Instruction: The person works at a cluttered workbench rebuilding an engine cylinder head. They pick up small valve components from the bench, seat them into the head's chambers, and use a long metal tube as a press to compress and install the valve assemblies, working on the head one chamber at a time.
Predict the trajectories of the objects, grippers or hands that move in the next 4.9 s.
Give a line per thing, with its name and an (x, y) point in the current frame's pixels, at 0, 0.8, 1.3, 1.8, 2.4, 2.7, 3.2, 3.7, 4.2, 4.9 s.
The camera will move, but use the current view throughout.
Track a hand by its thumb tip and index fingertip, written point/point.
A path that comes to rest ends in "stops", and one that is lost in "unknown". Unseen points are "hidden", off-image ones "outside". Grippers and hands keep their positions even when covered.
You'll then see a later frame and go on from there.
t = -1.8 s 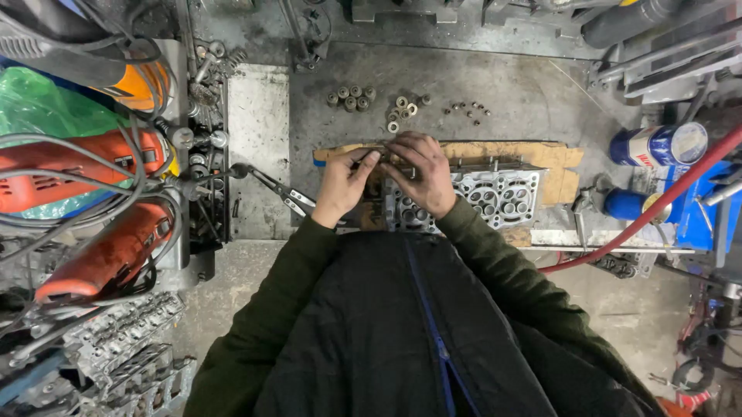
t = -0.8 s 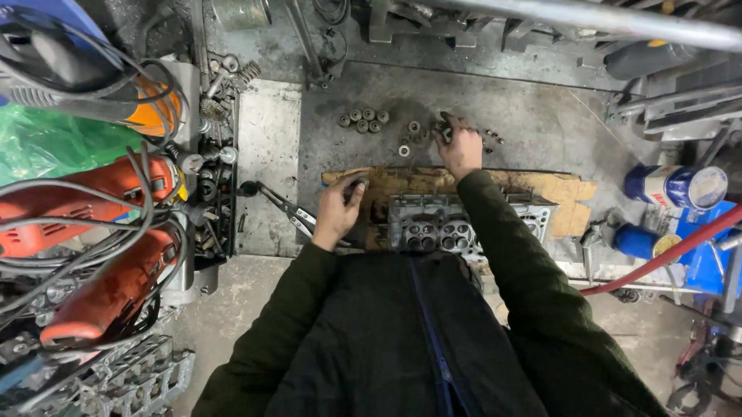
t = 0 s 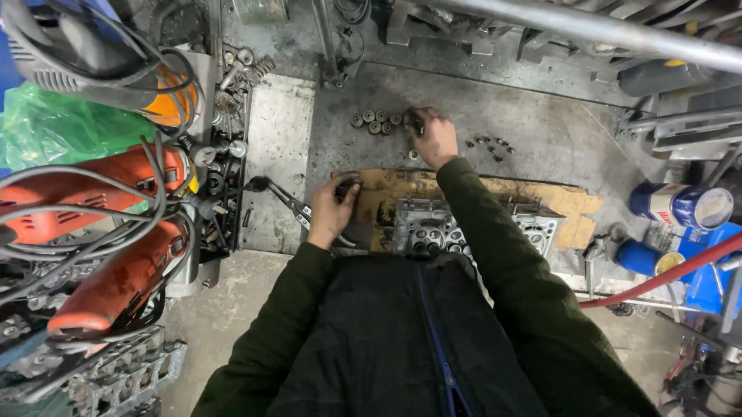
steel valve spring: (343, 190) (341, 191) (344, 191) (355, 194) (371, 201) (378, 211) (374, 233) (377, 229) (373, 225) (335, 216)
left hand: (357, 185)/(353, 175) (357, 187)/(352, 176) (358, 188)/(354, 176) (375, 189)/(375, 180) (396, 194)/(395, 190) (400, 208)/(397, 203) (399, 232)/(396, 221) (399, 228)/(395, 213) (396, 224)/(392, 211) (354, 210)/(347, 198)
right hand: (408, 126)/(412, 111) (406, 123)/(408, 115) (415, 120)/(418, 116) (417, 155)/(410, 151) (406, 198)/(408, 189) (412, 216)/(412, 204) (414, 236)/(413, 224) (408, 234)/(409, 221) (405, 222)/(409, 212) (397, 132)/(397, 122)

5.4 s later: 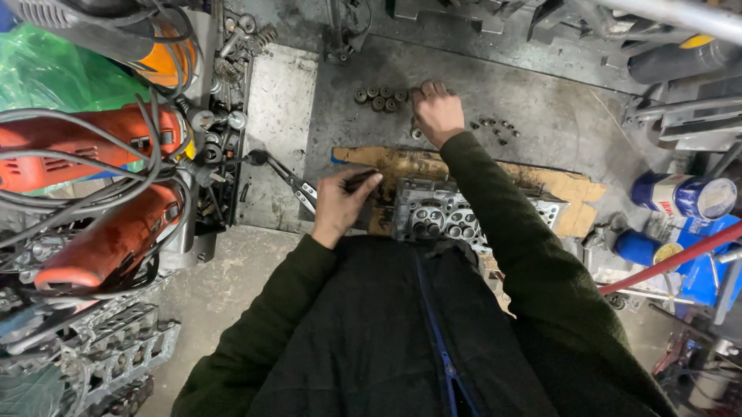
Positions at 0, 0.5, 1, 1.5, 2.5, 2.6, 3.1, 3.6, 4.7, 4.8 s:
aluminium cylinder head: (473, 218) (473, 218) (473, 218) (473, 218) (473, 218) (473, 218) (473, 218) (473, 218) (481, 228) (486, 232)
steel valve spring: (357, 182) (356, 182) (353, 182) (352, 184) (341, 167) (338, 139) (337, 121) (354, 116) stops
left hand: (379, 177)/(372, 170) (377, 177)/(370, 169) (374, 176)/(369, 169) (373, 177)/(369, 170) (357, 157)/(359, 149) (353, 132)/(353, 123) (341, 121)/(342, 112) (355, 164)/(351, 157) (416, 234)/(391, 209) (419, 232)/(395, 204)
right hand: (418, 111)/(417, 97) (416, 109)/(417, 101) (420, 90)/(423, 86) (423, 100)/(425, 94) (425, 109)/(421, 99) (425, 112)/(423, 102) (421, 112)/(415, 95) (464, 103)/(467, 82) (558, 198)/(552, 198) (562, 201)/(553, 197)

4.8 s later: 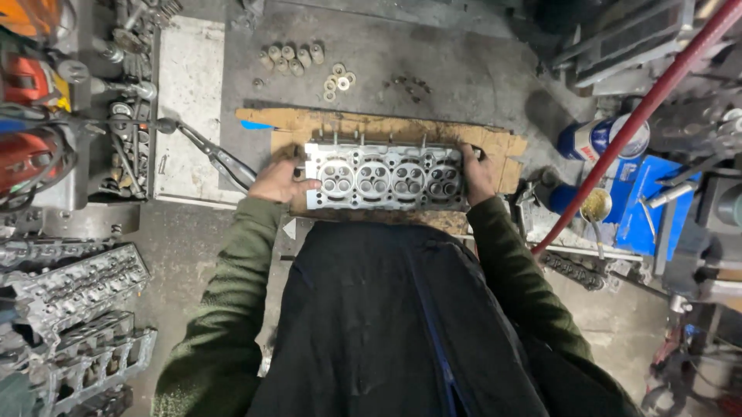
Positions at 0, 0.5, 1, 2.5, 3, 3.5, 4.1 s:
steel valve spring: (259, 85) (259, 85) (259, 85) (260, 100) (249, 87) (246, 85) (258, 70)
left hand: (322, 185)/(302, 163) (317, 188)/(290, 160) (307, 173)/(292, 152) (216, 63)/(191, 51) (256, 99)/(246, 82) (251, 91)/(242, 74) (239, 107)/(232, 97)
right hand: (464, 142)/(461, 144) (467, 141)/(465, 140) (464, 133)/(467, 139) (261, 106)/(260, 96) (245, 84)/(248, 74) (245, 83)/(250, 72) (467, 114)/(460, 119)

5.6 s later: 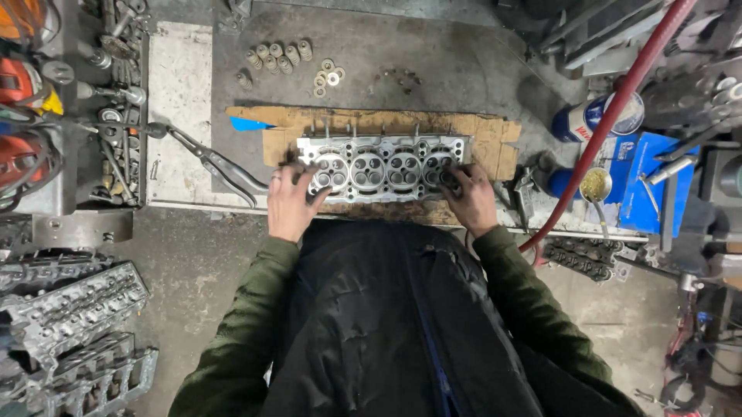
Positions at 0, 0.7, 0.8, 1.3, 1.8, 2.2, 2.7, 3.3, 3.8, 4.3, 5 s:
bunch of engine valves: (321, 181) (360, 178) (360, 188) (327, 178) (308, 173) (343, 205) (322, 212) (315, 209) (319, 205) (292, 187) (264, 190)
left hand: (328, 189)/(309, 159) (375, 178)/(370, 161) (379, 197)/(375, 181) (339, 189)/(323, 169) (326, 181)/(318, 160) (361, 218)/(362, 194) (341, 208)/(344, 202) (345, 212)/(338, 206) (340, 219)/(339, 208) (320, 196)/(316, 188) (289, 197)/(289, 191)
right hand: (442, 188)/(450, 169) (380, 180)/(382, 151) (396, 173)/(400, 147) (426, 186)/(430, 167) (385, 195)/(379, 161) (375, 191)/(377, 166) (410, 186)/(409, 175) (388, 178)/(387, 156) (339, 215)/(336, 187) (361, 180)/(361, 163) (348, 185)/(351, 166)

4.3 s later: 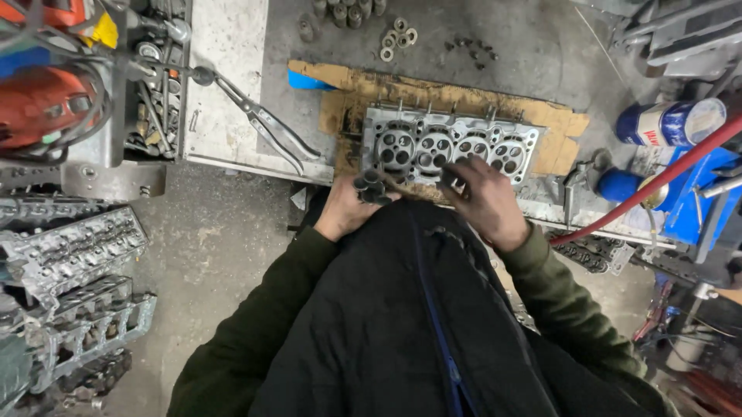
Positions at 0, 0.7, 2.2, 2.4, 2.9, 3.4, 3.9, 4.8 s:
aluminium cylinder head: (450, 149) (450, 149) (450, 149) (450, 149) (450, 149) (453, 163) (452, 159) (462, 160)
bunch of engine valves: (371, 188) (346, 190) (289, 106) (290, 112) stops
left hand: (394, 198)/(388, 187) (362, 195)/(359, 187) (293, 108)/(282, 118) (274, 87)/(279, 92) (243, 90)/(271, 82) (389, 166)/(357, 149) (393, 161)/(362, 137) (395, 152)/(362, 142)
right hand: (443, 187)/(444, 168) (423, 188)/(430, 169) (673, 198)/(561, 226) (646, 157)/(591, 142) (685, 146)/(647, 126) (538, 130)/(539, 142) (541, 126)/(541, 144) (541, 176)/(543, 153)

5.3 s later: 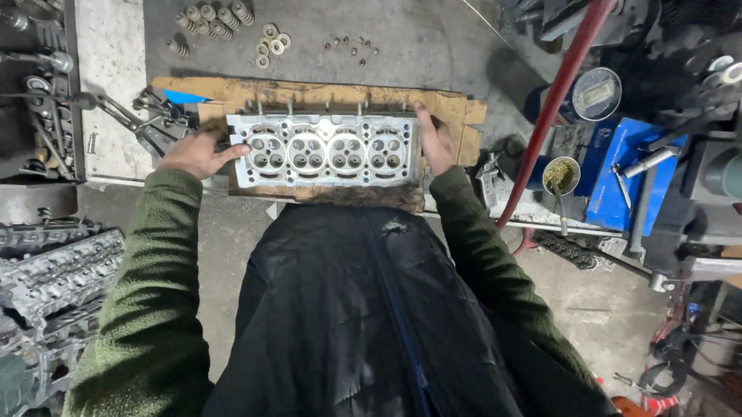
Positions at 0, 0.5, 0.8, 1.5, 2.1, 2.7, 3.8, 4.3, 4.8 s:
aluminium cylinder head: (325, 151) (323, 166) (325, 170) (305, 167) (150, 199) (245, 133) (319, 134) (314, 129) (307, 115)
left hand: (249, 150)/(226, 131) (243, 193)/(210, 168) (243, 197)/(218, 181) (198, 192)/(185, 175) outside (87, 105)/(93, 84) (225, 99)/(212, 109) (220, 84)/(187, 71) (247, 59)/(227, 49)
right hand: (420, 105)/(419, 111) (419, 163)/(413, 156) (424, 167)/(424, 167) (396, 154)/(402, 153) (218, 129)/(234, 141) (277, 140)/(299, 81) (402, 126)/(390, 123) (506, 165)/(506, 159) (669, 213)/(631, 171)

